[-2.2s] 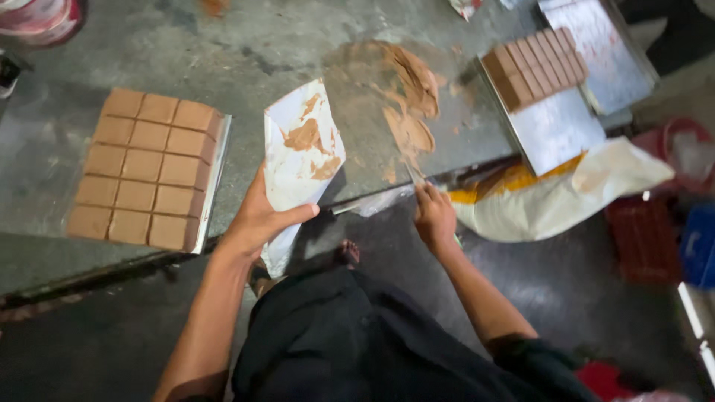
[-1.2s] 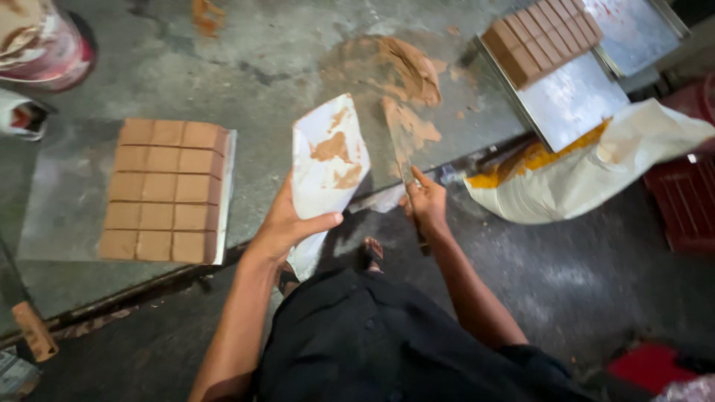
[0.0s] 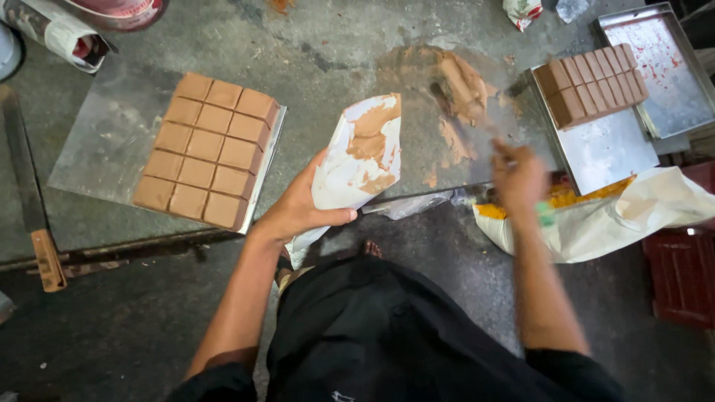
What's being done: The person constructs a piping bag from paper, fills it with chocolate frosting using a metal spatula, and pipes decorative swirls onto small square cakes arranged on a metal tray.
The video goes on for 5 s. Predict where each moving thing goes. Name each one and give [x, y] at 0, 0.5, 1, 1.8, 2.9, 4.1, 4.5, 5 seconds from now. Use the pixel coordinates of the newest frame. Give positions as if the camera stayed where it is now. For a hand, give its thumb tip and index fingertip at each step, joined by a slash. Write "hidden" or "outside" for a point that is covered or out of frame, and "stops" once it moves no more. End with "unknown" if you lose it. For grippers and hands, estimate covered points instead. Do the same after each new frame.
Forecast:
white paper piping bag: [353, 170] [379, 172] [383, 159] [399, 142] [377, 155] [399, 151] [380, 149] [375, 152]
green-handled metal spatula: [505, 156] [493, 185] [493, 185] [493, 185] [493, 185] [493, 185] hidden hidden
left hand: [354, 220]/[346, 147] [383, 206]/[391, 146] [396, 174]/[401, 136] [423, 175]/[378, 102] [397, 177]/[349, 114] [401, 198]/[360, 122] [393, 195]/[396, 175] [395, 193]/[392, 179]
right hand: [494, 158]/[495, 145] [452, 143]/[419, 99] [449, 99]/[432, 95] [389, 159]/[411, 122] [432, 141]/[412, 146] [440, 114]/[418, 92] [427, 80]/[397, 39] [421, 65]/[364, 68]

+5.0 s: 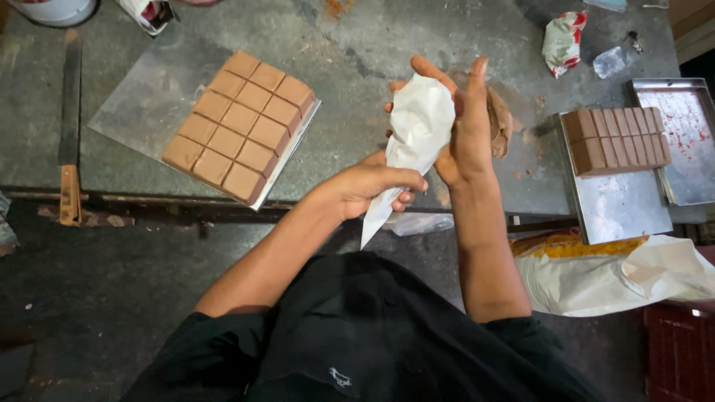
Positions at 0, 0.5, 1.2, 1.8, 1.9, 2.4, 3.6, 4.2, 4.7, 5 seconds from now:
white paper piping bag: [411, 143] [412, 149] [406, 153] [408, 163] [407, 164] [409, 164] [407, 156] [380, 193] [360, 209] [335, 252]
left hand: [423, 186]/[422, 173] [424, 187]/[424, 175] [422, 190]/[422, 174] [422, 194]/[421, 181] [422, 193]/[421, 183] [427, 193]/[426, 182] [424, 187]/[423, 175] [380, 194]/[395, 202] [374, 151]/[378, 163] [366, 181]/[369, 190]
right hand: [472, 67]/[415, 64] [441, 84]/[423, 87] [421, 81]/[403, 92] [431, 107]/[414, 107] [428, 109]/[416, 107] [436, 100]/[431, 96] [429, 94]/[402, 85] [362, 196]/[377, 190] [362, 292]/[352, 271] [439, 153]/[441, 134]

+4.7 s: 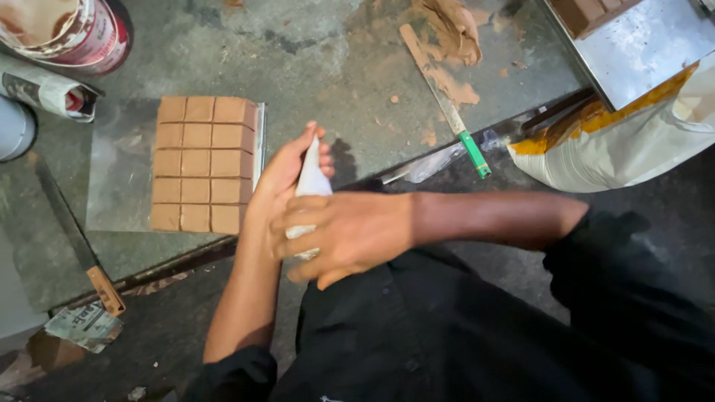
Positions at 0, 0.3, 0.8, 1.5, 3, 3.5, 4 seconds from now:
white paper piping bag: [309, 195] [315, 240] [311, 232] [266, 251] hidden [190, 254] [234, 240]
orange-handled scissors: hidden hidden hidden hidden hidden [256, 90] [316, 118]
left hand: [311, 124]/[322, 134] [316, 158]/[325, 165] [307, 151]/[315, 158] [232, 175]/[245, 176] [111, 211]/[128, 209] [160, 200]/[172, 199] [229, 155]/[244, 161]
right hand: [326, 285]/[309, 270] [368, 103]/[364, 79] [384, 119]/[395, 79] [302, 115]/[293, 84] unknown

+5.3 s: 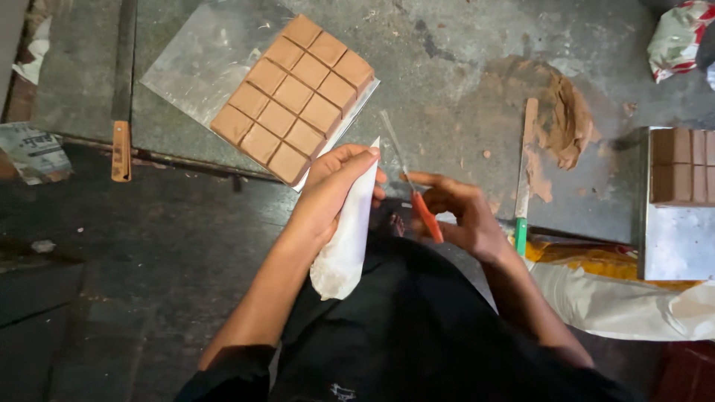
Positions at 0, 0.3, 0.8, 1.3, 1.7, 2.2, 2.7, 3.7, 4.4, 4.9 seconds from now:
white paper piping bag: [346, 234] [364, 239] [376, 240] [398, 251] [407, 263] [406, 263] [397, 259] [386, 246] [406, 267] [405, 268]
orange-handled scissors: [411, 188] [419, 193] [433, 197] [494, 217] [528, 244] [528, 241] [519, 233] [450, 218] [531, 256] [530, 256]
left hand: [374, 151]/[376, 161] [398, 162]/[399, 168] [417, 168]/[417, 171] [460, 199]/[434, 146] [483, 232]/[466, 155] [485, 237]/[469, 161] [476, 224]/[455, 154] [442, 189]/[426, 149] [484, 247]/[477, 176] [487, 250]/[482, 193]
right hand: [422, 225]/[409, 173] [424, 233]/[415, 177] [436, 239]/[431, 184] [550, 249]/[489, 211] [577, 273]/[532, 243] [587, 273]/[535, 238] [572, 256]/[509, 232] [444, 258]/[451, 203] [576, 287]/[522, 250] [577, 281]/[535, 258]

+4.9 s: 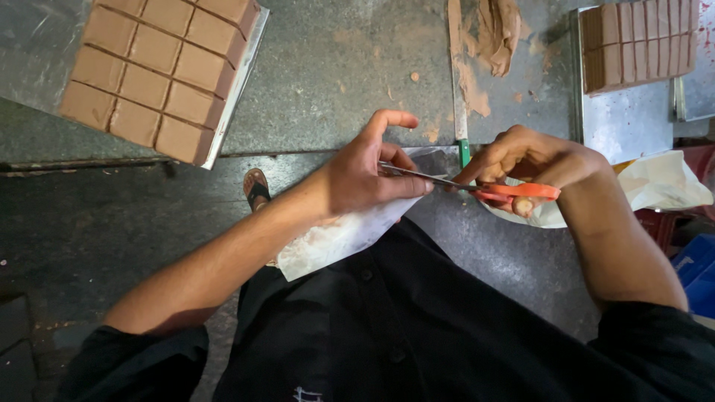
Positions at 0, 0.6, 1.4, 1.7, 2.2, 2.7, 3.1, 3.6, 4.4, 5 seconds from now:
white paper piping bag: [344, 233] [334, 223] [331, 222] [345, 226] [353, 230] [354, 233] [350, 230] [338, 229] [264, 231] [181, 187]
orange-handled scissors: [475, 189] [433, 169] [411, 174] [459, 184] [471, 186] [472, 188] [469, 189] [435, 146] [366, 60] [351, 55]
left hand: [426, 196]/[415, 129] [400, 154]/[374, 95] [389, 151]/[374, 104] [413, 170]/[398, 104] [424, 182]/[417, 118] [428, 187]/[422, 123] [424, 188]/[418, 124] [417, 175]/[415, 151] [277, 137]/[288, 139] [55, 67]/[85, 66]
right hand: [524, 206]/[480, 191] [495, 194]/[423, 171] [429, 217]/[406, 167] [505, 213]/[446, 184] [524, 211]/[457, 183] [522, 213]/[456, 188] [520, 213]/[454, 188] [466, 176]/[432, 143] [381, 87]/[368, 70] [302, 129]/[301, 100]

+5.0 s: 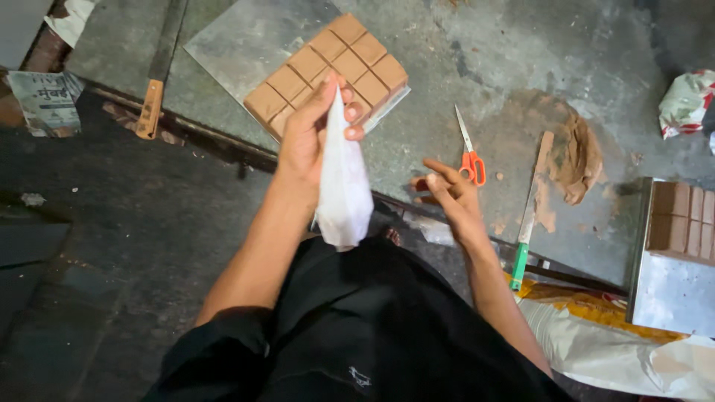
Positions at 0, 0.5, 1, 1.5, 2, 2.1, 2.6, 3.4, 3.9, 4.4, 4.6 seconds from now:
white paper piping bag: [343, 184] [384, 175] [444, 171] [494, 153] [491, 168] [486, 176] [419, 232] [351, 167] [369, 155] [368, 110] [364, 93]
flat metal tray with square chocolate cakes: [297, 69] [297, 69] [307, 72] [317, 118] [294, 151] [287, 146] [309, 137] stops
left hand: [323, 80]/[337, 86] [295, 90]/[302, 84] [255, 46]/[220, 16] [248, 115]/[215, 122] [227, 184]/[233, 190] [236, 198]/[250, 196] [383, 251]/[376, 203] [363, 214]/[376, 170] [385, 196]/[392, 152] [371, 152]/[375, 106] [367, 143]/[375, 93]
right hand: [425, 181]/[425, 161] [392, 201]/[394, 159] [450, 202]/[469, 159] [497, 187]/[521, 154] [497, 199]/[514, 153] [490, 206]/[503, 162] [442, 252]/[418, 215] [360, 119]/[362, 113] [370, 95]/[370, 89] [405, 31]/[379, 79] [400, 15]/[378, 56]

